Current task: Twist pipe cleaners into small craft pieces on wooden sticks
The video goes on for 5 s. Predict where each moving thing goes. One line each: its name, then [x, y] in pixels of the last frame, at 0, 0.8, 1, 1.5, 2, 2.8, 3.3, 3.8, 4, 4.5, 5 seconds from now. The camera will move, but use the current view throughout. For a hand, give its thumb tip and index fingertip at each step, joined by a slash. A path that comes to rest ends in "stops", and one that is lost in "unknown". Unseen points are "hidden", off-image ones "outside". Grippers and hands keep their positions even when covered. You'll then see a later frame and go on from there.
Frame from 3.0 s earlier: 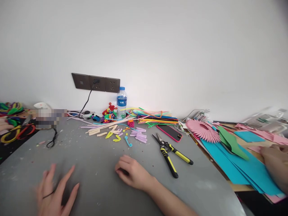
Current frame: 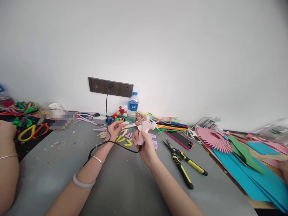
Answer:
pink hot glue gun: [145, 126] [144, 131] [144, 132] [144, 132] [144, 132] [149, 131] [150, 131] [91, 123] [62, 129] [71, 146] [71, 146]
cream pipe cleaner piece: [125, 123] [126, 124] [126, 124] [126, 124] [126, 124] [126, 122] [126, 123] [124, 126] [130, 126] [131, 129] [149, 149]
left hand: [124, 123]/[124, 123] [126, 123]/[124, 124] [126, 123]/[124, 124] [126, 123]/[124, 124] [126, 123]/[124, 124] [123, 122]/[122, 122] [124, 123]/[124, 123] [128, 127]/[127, 129] [129, 127]/[127, 128] [129, 128]/[129, 128] [147, 149]/[143, 151]
right hand: [141, 129]/[137, 130] [144, 134]/[136, 137] [144, 134]/[136, 137] [143, 134]/[136, 138] [142, 134]/[136, 138] [147, 134]/[139, 134] [149, 134]/[140, 133] [90, 126]/[85, 127] [63, 143]/[77, 124] [71, 169]/[75, 145] [182, 165]/[183, 164]

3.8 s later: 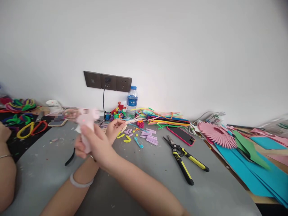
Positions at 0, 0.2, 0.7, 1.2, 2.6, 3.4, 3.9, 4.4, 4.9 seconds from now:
pink hot glue gun: [85, 120] [57, 127] [66, 143] [66, 143] [66, 143] [66, 143] [66, 143] hidden hidden
black and yellow pliers: [180, 154] [180, 154] [180, 154] [180, 154] [180, 154] [180, 154] [180, 154] [186, 172] [171, 180]
cream pipe cleaner piece: [122, 122] [128, 122] [130, 125] [148, 146] [146, 139] [147, 140] [147, 144] [151, 155] [151, 154]
left hand: [126, 123]/[125, 125] [127, 124]/[126, 125] [128, 124]/[127, 124] [146, 146]/[141, 147] [143, 140]/[142, 140] [145, 141]/[144, 141] [145, 145]/[143, 146] [148, 155]/[146, 158] [148, 155]/[146, 158]
right hand: [82, 123]/[78, 124] [58, 141]/[72, 121] [66, 167]/[70, 143] [181, 161]/[183, 160] [151, 142]/[149, 138] [151, 141]/[150, 140] [179, 158]/[184, 161] [185, 186]/[187, 186] [170, 206]/[169, 201]

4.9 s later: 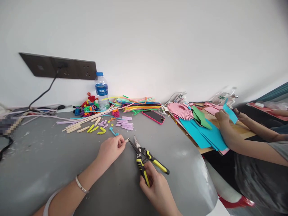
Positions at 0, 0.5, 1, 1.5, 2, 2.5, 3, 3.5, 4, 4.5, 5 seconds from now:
black and yellow pliers: [144, 158] [143, 155] [143, 155] [143, 155] [143, 150] [144, 146] stops
cream pipe cleaner piece: hidden hidden hidden hidden hidden hidden hidden hidden hidden [82, 113] [92, 119]
left hand: [123, 142]/[122, 146] [123, 143]/[122, 146] [121, 146]/[122, 146] [120, 149]/[125, 147] [122, 144]/[126, 145] [123, 144]/[127, 146] [117, 141]/[120, 139] [91, 122]/[92, 122] [94, 125]/[97, 122] [82, 114]/[81, 113] [94, 120]/[96, 120]
right hand: [143, 179]/[143, 175] [145, 177]/[145, 173] [145, 175]/[146, 173] [141, 169]/[149, 173] [145, 161]/[150, 164] [148, 156]/[152, 158] [149, 151]/[160, 158] [156, 148]/[165, 156] [156, 147]/[164, 156] [156, 147]/[165, 156] [135, 154]/[143, 162]

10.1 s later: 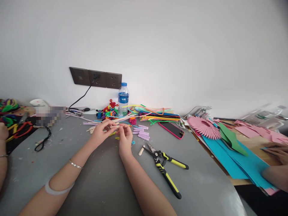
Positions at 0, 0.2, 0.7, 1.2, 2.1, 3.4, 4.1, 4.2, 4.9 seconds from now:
right hand: [121, 126]/[119, 126] [120, 126]/[119, 127] [115, 128]/[115, 128] [115, 128]/[115, 129] [120, 127]/[119, 129] [118, 128]/[117, 130] [121, 127]/[120, 130] stops

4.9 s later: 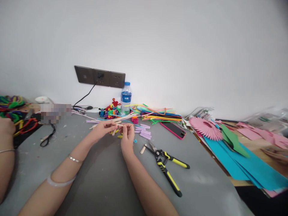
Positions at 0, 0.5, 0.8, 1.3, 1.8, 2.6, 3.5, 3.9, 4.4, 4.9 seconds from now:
left hand: [119, 127]/[119, 129] [118, 122]/[116, 126] [117, 123]/[115, 125] [116, 124]/[113, 124] [117, 125]/[114, 126] [116, 125]/[116, 122] [117, 124]/[117, 123] [116, 124]/[115, 125] [117, 125]/[116, 125] [115, 126]/[113, 126]
right hand: [125, 125]/[124, 127] [120, 126]/[120, 130] [118, 126]/[117, 130] [118, 127]/[116, 127] [116, 127]/[116, 128] [120, 125]/[121, 125] [117, 126]/[119, 129] stops

